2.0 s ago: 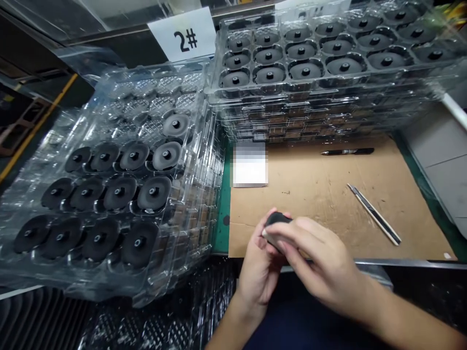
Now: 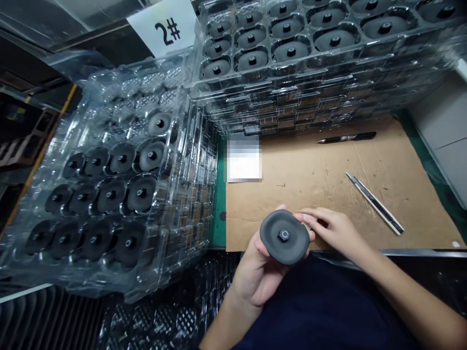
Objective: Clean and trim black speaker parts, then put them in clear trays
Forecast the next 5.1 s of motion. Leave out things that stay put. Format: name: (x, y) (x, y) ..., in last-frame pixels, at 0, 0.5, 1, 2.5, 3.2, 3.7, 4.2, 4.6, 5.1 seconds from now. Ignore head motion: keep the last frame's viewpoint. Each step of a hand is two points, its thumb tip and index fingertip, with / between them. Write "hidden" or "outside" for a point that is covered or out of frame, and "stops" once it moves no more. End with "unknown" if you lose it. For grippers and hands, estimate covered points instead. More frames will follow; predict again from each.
black oval speaker part: (284, 236) (276, 226) (289, 246) (287, 236) (282, 226) (304, 236) (298, 235) (294, 234) (291, 233)
white wedge-shaped sponge: (306, 223) (274, 229) (286, 230) (292, 208) (297, 251) (289, 229) (282, 211) (312, 214) (281, 226)
left hand: (266, 240)/(282, 211) (284, 237)/(270, 202) (282, 242)/(289, 213) (270, 239)/(283, 219) (283, 231)/(278, 206) (299, 243)/(290, 207) unknown
right hand: (309, 214)/(299, 211) (287, 244)/(267, 233) (311, 232)/(285, 231) (305, 212)/(287, 212) (298, 243)/(276, 235) (328, 234)/(306, 223) (312, 217)/(289, 215) (318, 216)/(306, 212) (324, 235)/(298, 227)

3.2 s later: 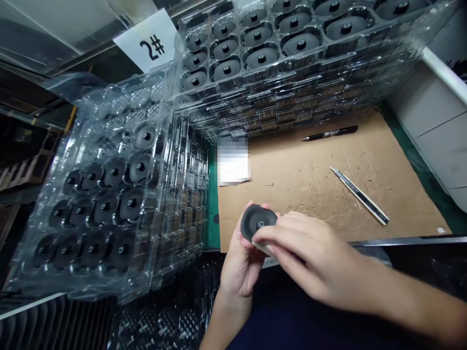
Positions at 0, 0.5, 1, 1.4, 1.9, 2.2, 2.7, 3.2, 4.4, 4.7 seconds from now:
black oval speaker part: (260, 226) (278, 234) (273, 233) (269, 233) (268, 232) (266, 227) (269, 228) (266, 228) (273, 241) (271, 241)
white wedge-shaped sponge: (264, 248) (259, 228) (254, 212) (294, 212) (253, 226) (261, 222) (297, 194) (254, 238) hidden hidden
left hand: (258, 231)/(257, 206) (267, 240)/(269, 207) unknown
right hand: (265, 241)/(247, 235) (295, 230)/(275, 221) (282, 215)/(262, 215) (299, 213)/(289, 210) (293, 232)/(267, 225) (289, 227)/(268, 221) (301, 206)/(290, 191) (279, 250)/(259, 237) (285, 227)/(264, 226) (268, 223)/(252, 227)

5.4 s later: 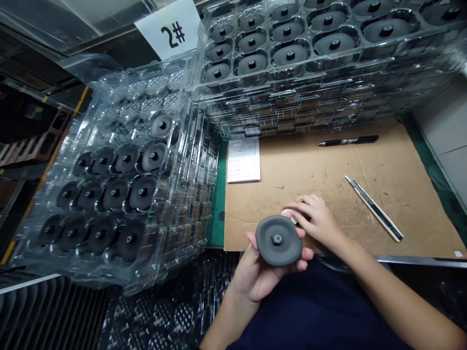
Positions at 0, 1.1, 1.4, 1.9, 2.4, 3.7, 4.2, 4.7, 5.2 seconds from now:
black oval speaker part: (278, 240) (297, 232) (295, 217) (310, 177) (342, 109) (333, 125) (313, 214) (288, 253) (250, 219)
left hand: (251, 228)/(289, 221) (282, 237)/(291, 234) (280, 216)/(286, 233) (298, 176)/(300, 185) (334, 105)/(333, 124) (320, 122)/(323, 145) (277, 202)/(309, 203) (272, 252)/(296, 227) (242, 227)/(238, 206)
right hand: (294, 212)/(285, 209) (314, 238)/(310, 243) (328, 198)/(319, 213) (339, 143)/(329, 157) (334, 144)/(326, 154) (349, 145)/(327, 151) (321, 195)/(311, 204) (289, 218)/(278, 220) (291, 228)/(284, 221)

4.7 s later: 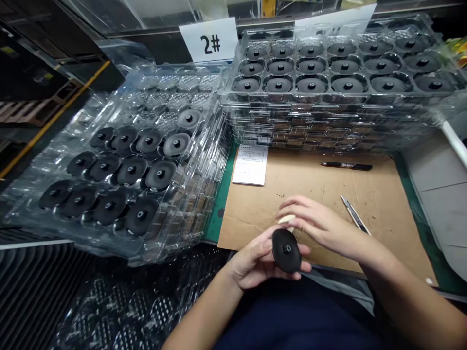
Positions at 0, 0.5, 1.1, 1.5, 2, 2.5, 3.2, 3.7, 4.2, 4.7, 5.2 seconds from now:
black oval speaker part: (287, 250) (257, 207) (276, 210) (282, 206) (286, 205) (277, 202) (282, 208) (286, 210) (285, 216) (289, 217) (297, 227)
white wedge-shaped sponge: (287, 220) (285, 233) (275, 225) (278, 215) (284, 213) (288, 231) (280, 232) (303, 212) (278, 240) (285, 224) (289, 214)
left hand: (275, 245)/(295, 230) (248, 221)/(245, 203) (269, 232)/(255, 208) (271, 232)/(256, 207) (272, 230)/(255, 207) (260, 217)/(252, 200) (272, 226)/(256, 207) (274, 229)/(266, 201) (274, 234)/(269, 205) (267, 232)/(273, 203) (305, 252)/(266, 200)
right hand: (291, 220)/(279, 222) (288, 233)/(281, 226) (288, 232)/(278, 221) (292, 229)/(283, 216) (290, 230)/(280, 219) (295, 226)/(288, 218) (293, 226)/(281, 216) (305, 219)/(296, 202) (294, 249)/(276, 235) (289, 223)/(282, 219) (309, 230)/(306, 209)

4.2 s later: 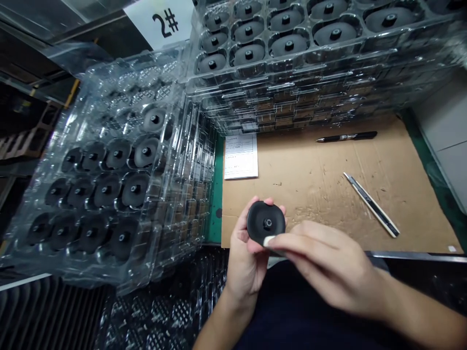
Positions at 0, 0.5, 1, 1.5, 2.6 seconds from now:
black oval speaker part: (266, 224) (274, 221) (286, 226) (299, 229) outside
white wedge-shaped sponge: (271, 242) (279, 218) (284, 206) stops
left hand: (263, 240)/(258, 202) (255, 239)/(263, 198) (305, 248)/(254, 197) (288, 232)/(297, 230) outside
right hand: (290, 252)/(266, 240) (288, 213)/(280, 209) (310, 219)/(303, 197) (320, 227)/(306, 219) (320, 132)/(310, 140)

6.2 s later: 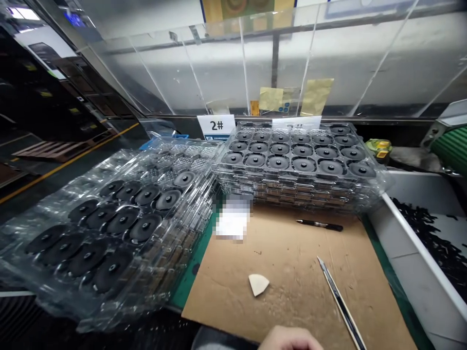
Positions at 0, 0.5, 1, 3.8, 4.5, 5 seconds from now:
white wedge-shaped sponge: (258, 284) (258, 284) (258, 284) (262, 270) (279, 309) (274, 282)
black oval speaker part: hidden (318, 329) (263, 349) (259, 303) (245, 286) (245, 287)

